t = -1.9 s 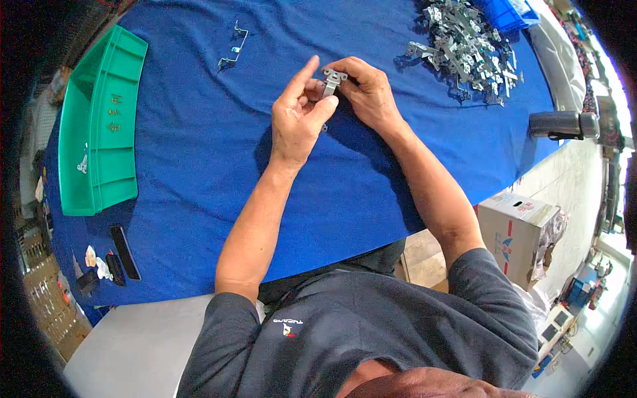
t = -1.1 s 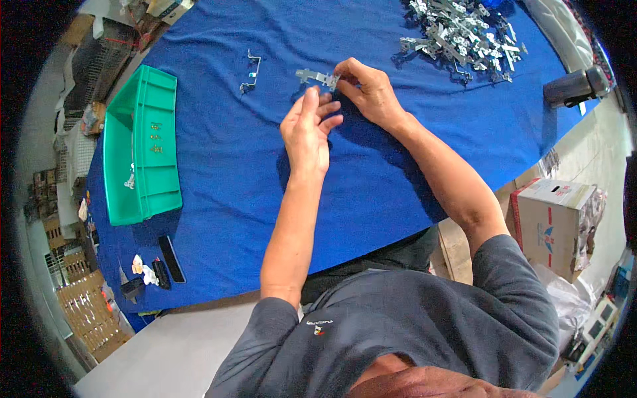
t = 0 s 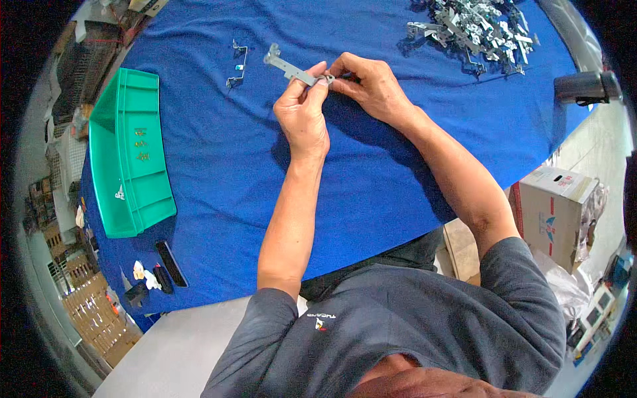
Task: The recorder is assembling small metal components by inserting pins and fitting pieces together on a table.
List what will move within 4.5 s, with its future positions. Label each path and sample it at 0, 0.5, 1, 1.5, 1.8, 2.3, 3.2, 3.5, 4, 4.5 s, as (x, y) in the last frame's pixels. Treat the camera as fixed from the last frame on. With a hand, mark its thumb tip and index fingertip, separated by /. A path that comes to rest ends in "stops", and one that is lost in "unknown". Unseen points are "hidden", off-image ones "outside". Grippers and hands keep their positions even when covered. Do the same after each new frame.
silver metal bracket: (297, 72) (295, 72) (296, 71) (314, 70) (325, 60) (328, 72) (338, 92) (346, 97) (347, 97) (325, 94)
thin metal pin tool: hidden hidden hidden (341, 67) (342, 62) (343, 65) hidden hidden hidden (351, 48)
left hand: (324, 79)/(319, 64) (324, 77)/(320, 62) (324, 74)/(322, 57) (305, 75)/(316, 66) (321, 72)/(318, 80) (337, 77)/(328, 58) (344, 103)/(338, 70) (351, 105)/(339, 68) (357, 103)/(343, 69) (333, 96)/(317, 67)
right hand: (331, 84)/(338, 73) (334, 74)/(333, 71) (340, 63)/(332, 64) (342, 60)/(335, 64) (350, 51)/(341, 57) (351, 53)/(341, 62) (348, 63)/(341, 68) (348, 62)/(345, 72) (351, 58)/(342, 65) (362, 39)/(356, 45)

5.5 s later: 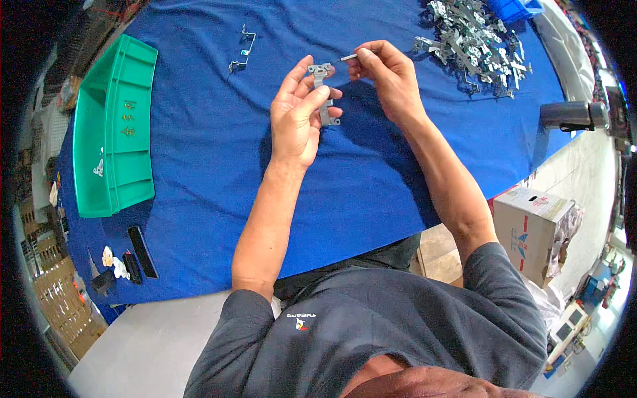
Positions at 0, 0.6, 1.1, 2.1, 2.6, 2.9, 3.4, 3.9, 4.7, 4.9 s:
thin metal pin tool: (352, 57) (351, 59) (348, 60) (334, 72) (330, 78) (329, 76) (330, 76) (337, 72) (342, 68) (345, 65)
left hand: (326, 89)/(313, 60) (317, 85)/(317, 59) (328, 89)/(312, 63) (326, 95)/(315, 68) (320, 96)/(320, 68) (329, 100)/(320, 67) (332, 104)/(318, 70) (333, 99)/(319, 68) stops
right hand: (362, 51)/(358, 52) (365, 52)/(354, 55) (358, 56)/(351, 57) (339, 81)/(344, 75) (328, 83)/(332, 76) (331, 80)/(335, 78) (329, 78)/(337, 79) (332, 77)/(335, 71) (336, 73)/(340, 68) (341, 70)/(345, 68)

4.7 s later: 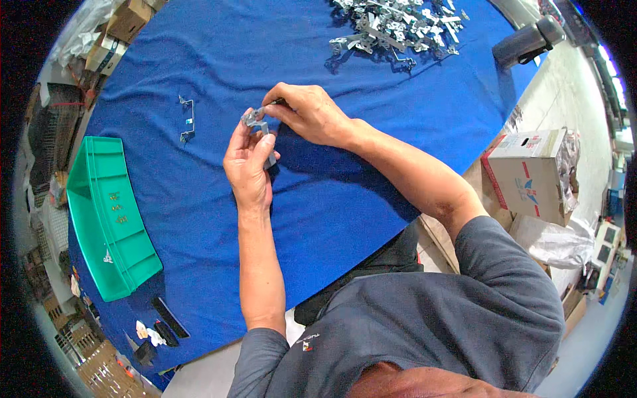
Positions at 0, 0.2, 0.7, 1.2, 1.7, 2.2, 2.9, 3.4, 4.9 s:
silver metal bracket: (265, 136) (266, 136) (268, 135) (273, 131) (268, 133) (263, 140) (266, 140) (261, 140) (261, 114)
left hand: (272, 136)/(253, 111) (271, 135)/(253, 111) (272, 134)/(256, 110) (282, 133)/(263, 106) (274, 132)/(258, 108) (265, 135)/(252, 111) (269, 136)/(255, 111) (262, 135)/(250, 111) (268, 130)/(223, 107)
right hand: (267, 111)/(270, 104) (270, 106)/(275, 101) (271, 111)/(275, 104) (275, 110)/(291, 108) (273, 111)/(273, 102) (272, 116)/(268, 109) (272, 113)/(271, 106) (271, 110)/(273, 103) (275, 99)/(272, 107)

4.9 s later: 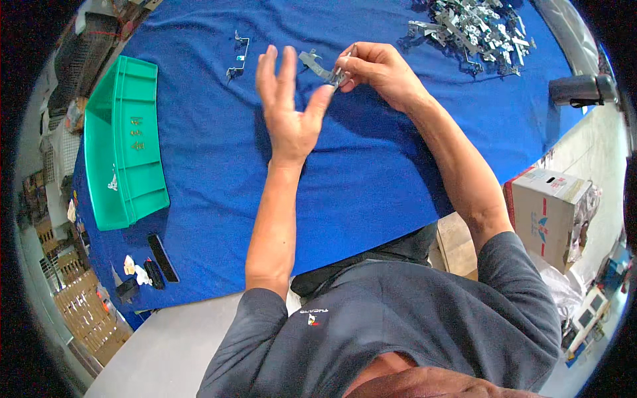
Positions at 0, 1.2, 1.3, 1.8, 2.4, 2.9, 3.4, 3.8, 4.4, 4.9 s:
silver metal bracket: (322, 70) (315, 103) (313, 103) (313, 103) (312, 101) (318, 100) (315, 104) stops
thin metal pin tool: (347, 57) (337, 68) (336, 69) (335, 67) (331, 68) (336, 67) (335, 70) (340, 68) (338, 66) (334, 65)
left hand: (328, 86)/(289, 50) (307, 80)/(311, 67) (307, 79)/(310, 67) (308, 80)/(309, 66) (316, 84)/(307, 67) (328, 87)/(313, 65) (315, 84)/(314, 68) (310, 83)/(310, 69) stops
right hand: (342, 59)/(335, 66) (337, 73)/(335, 64) (336, 75)/(333, 66) (335, 72)/(335, 66) (335, 71)/(338, 66) (336, 71)/(334, 74) (335, 74)/(343, 69) (332, 73)/(339, 68) (335, 69)/(336, 64) (334, 65)/(334, 65)

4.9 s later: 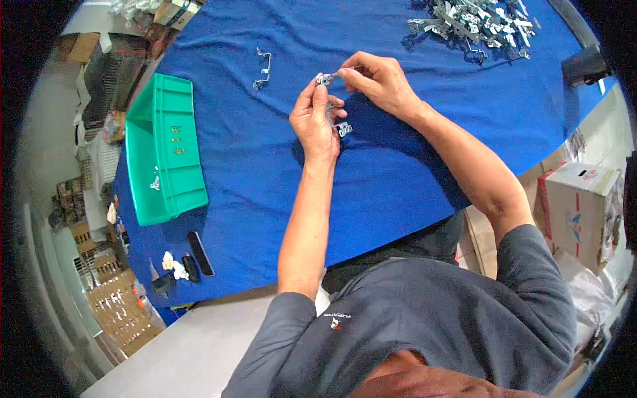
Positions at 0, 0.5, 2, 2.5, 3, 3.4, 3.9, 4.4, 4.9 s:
silver metal bracket: (329, 107) (326, 105) (331, 105) (328, 107) (333, 96) (335, 90) (336, 91) (340, 97) (343, 97)
thin metal pin tool: (344, 71) (338, 67) (345, 66) (352, 62) (354, 65) (354, 62) (356, 60) (350, 72) (348, 77)
left hand: (321, 86)/(322, 77) (316, 86)/(316, 75) (321, 87)/(321, 76) (320, 88)/(321, 77) (338, 93)/(335, 92) (340, 92)/(331, 78) (343, 91)/(345, 87) (348, 97)/(340, 90) (352, 97)/(344, 94)
right hand: (344, 71)/(345, 71) (336, 66)/(341, 73) (338, 71)/(336, 75) (350, 61)/(349, 66) (351, 66)/(354, 62) (349, 64)/(350, 64) (351, 63)/(353, 59) (350, 77)/(348, 69) (349, 80)/(345, 72)

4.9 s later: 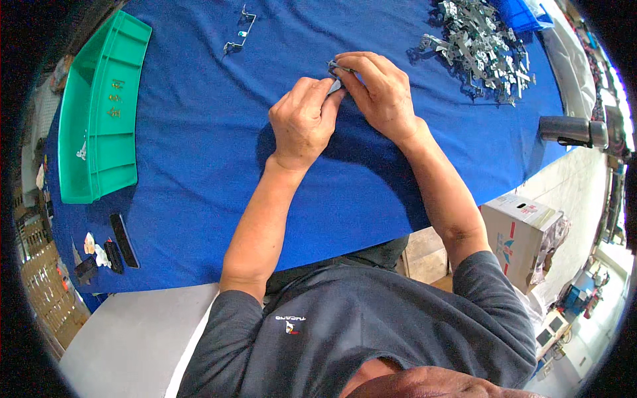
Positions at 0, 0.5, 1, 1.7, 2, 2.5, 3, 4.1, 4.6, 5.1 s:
silver metal bracket: (330, 89) (333, 88) (333, 87) (330, 88) (322, 84) (324, 85) (327, 85) (322, 83) stops
left hand: (340, 91)/(333, 85) (340, 92)/(335, 85) (341, 91)/(336, 84) (337, 90)/(331, 83) (331, 84)/(326, 80) (333, 85)/(328, 81) (335, 87)/(328, 82) (332, 82)/(325, 78) stops

